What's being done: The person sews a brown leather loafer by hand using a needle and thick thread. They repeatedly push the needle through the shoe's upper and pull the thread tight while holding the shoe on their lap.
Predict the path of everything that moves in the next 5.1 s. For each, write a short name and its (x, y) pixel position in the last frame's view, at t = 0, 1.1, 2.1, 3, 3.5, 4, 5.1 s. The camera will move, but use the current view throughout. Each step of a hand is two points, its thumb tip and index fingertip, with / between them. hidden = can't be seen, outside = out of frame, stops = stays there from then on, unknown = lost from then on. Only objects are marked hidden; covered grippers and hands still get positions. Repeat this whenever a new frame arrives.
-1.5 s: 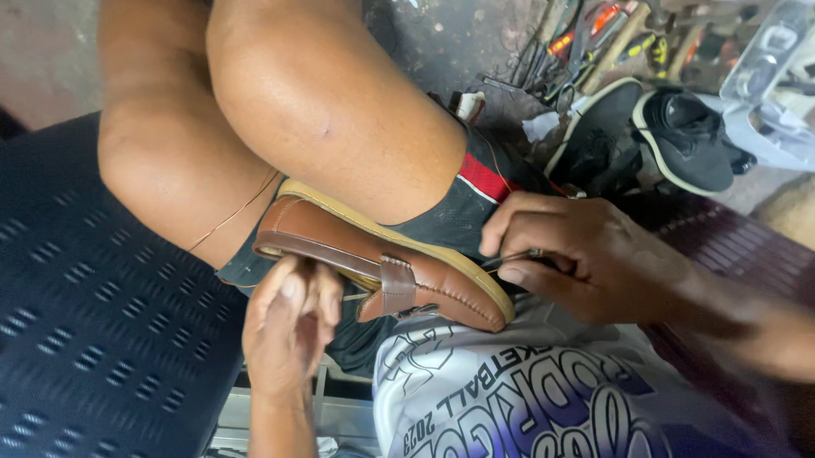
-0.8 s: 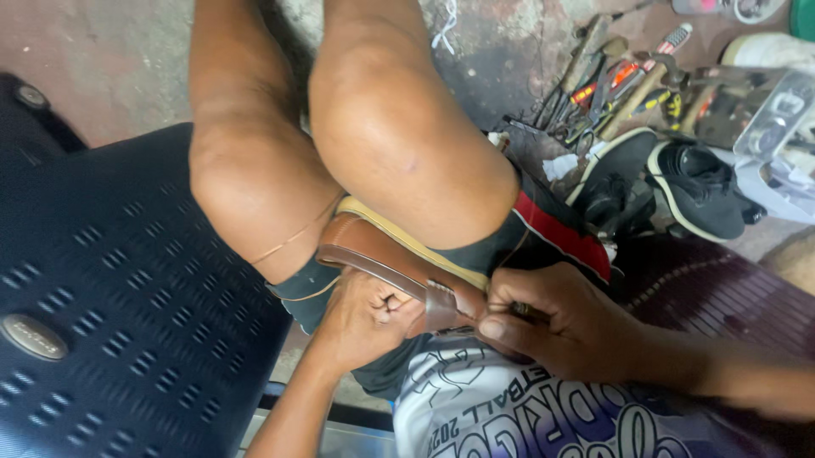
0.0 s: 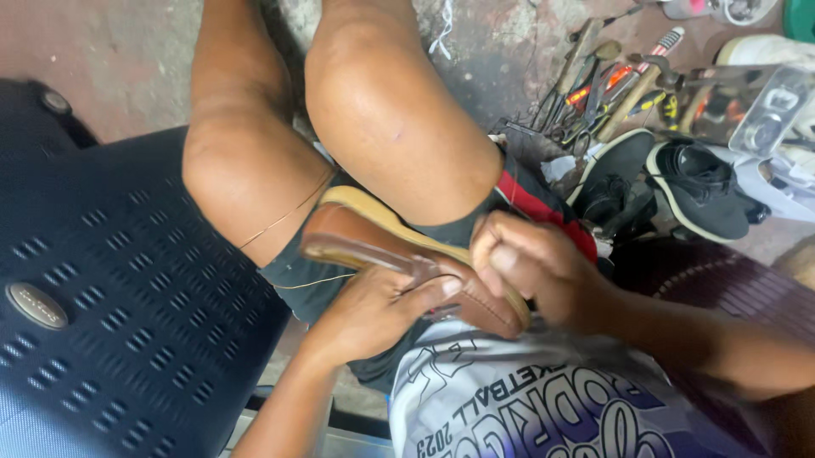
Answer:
stitching needle with handle: (507, 274) (498, 284) (492, 276) (487, 279) (495, 278) (538, 262) (516, 288)
thick tan thread: (312, 282) (311, 287) (317, 294) (329, 290) (298, 295) (314, 302) (294, 284)
left hand: (454, 288)/(453, 290) (443, 296)/(446, 296) (444, 292)/(449, 294) (458, 291)/(454, 298) (365, 295)/(367, 294) (380, 322)/(346, 279) (434, 293)/(451, 300)
right hand: (493, 259)/(488, 273) (533, 300)/(497, 274) (541, 287)/(495, 269) (525, 296)/(492, 271) (511, 273)/(516, 272) (528, 278)/(529, 264) (534, 292)/(525, 285)

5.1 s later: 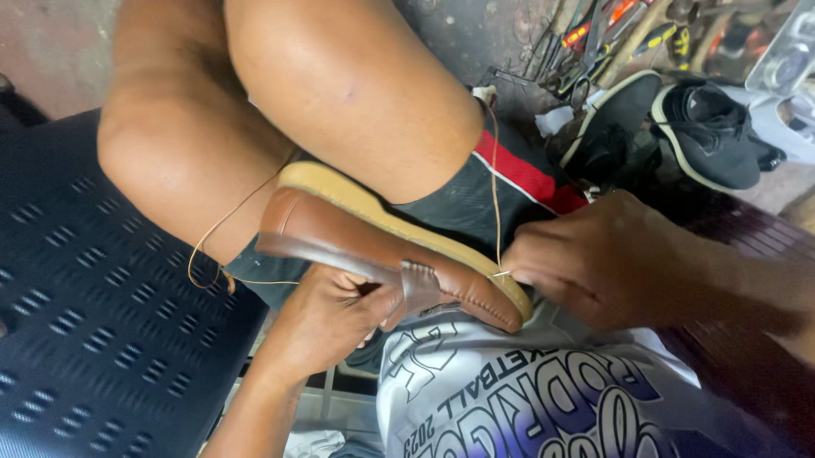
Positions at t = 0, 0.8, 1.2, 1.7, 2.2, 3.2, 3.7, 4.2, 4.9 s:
brown leather loafer: (392, 252) (387, 253) (393, 253) (395, 253) (373, 245) (381, 240) (374, 236) (377, 251) (392, 255)
stitching needle with handle: (509, 272) (488, 267) (513, 250) (546, 226) (541, 255) (549, 285) (512, 274) stops
thick tan thread: (261, 282) (276, 279) (280, 289) (273, 290) (302, 286) (304, 281) (294, 277) (304, 292) (296, 293)
left hand: (419, 284)/(438, 289) (447, 287)/(466, 300) (428, 284)/(424, 276) (400, 280)/(404, 271) (496, 286)/(484, 251) (468, 281)/(492, 208) (512, 317)/(476, 176) (515, 307)/(466, 173) (346, 308)/(326, 283)
right hand: (529, 276)/(519, 269) (521, 294)/(503, 272) (528, 282)/(519, 266) (544, 245)/(592, 216) (542, 268)/(592, 233) (566, 301)/(578, 285) (517, 243)/(519, 250) (601, 233)/(578, 230) (498, 324)/(480, 246)

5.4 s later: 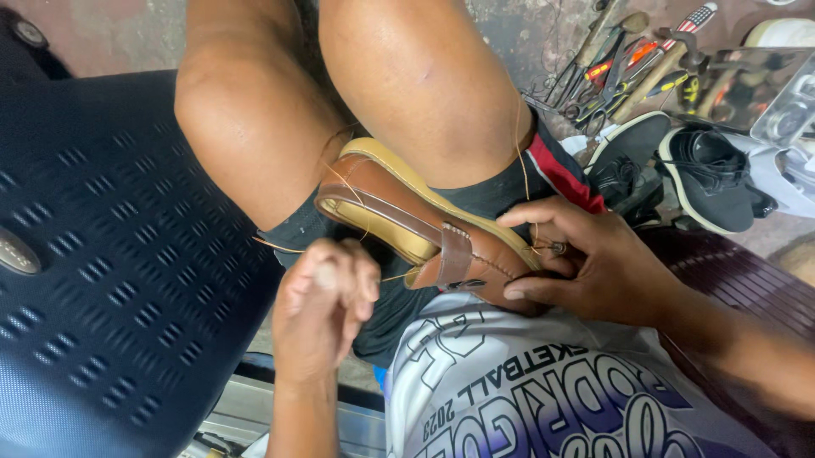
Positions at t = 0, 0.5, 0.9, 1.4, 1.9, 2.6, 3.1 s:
stitching needle with handle: (550, 248) (553, 250) (550, 254) (539, 262) (548, 252) (548, 234) (493, 217)
thick tan thread: (376, 280) (299, 264) (365, 236) (300, 239) (303, 235) (313, 230) (298, 245)
left hand: (344, 254)/(363, 265) (201, 248)/(178, 300) (336, 254)/(341, 242) (430, 260)/(404, 261) (414, 251)/(387, 264) (461, 253)/(474, 253) (435, 265)/(447, 245)
right hand: (516, 295)/(504, 226) (512, 296)/(507, 236) (512, 295)/(504, 227) (534, 316)/(514, 218) (534, 291)/(534, 240) (516, 247)/(538, 263) (464, 216)/(493, 236)

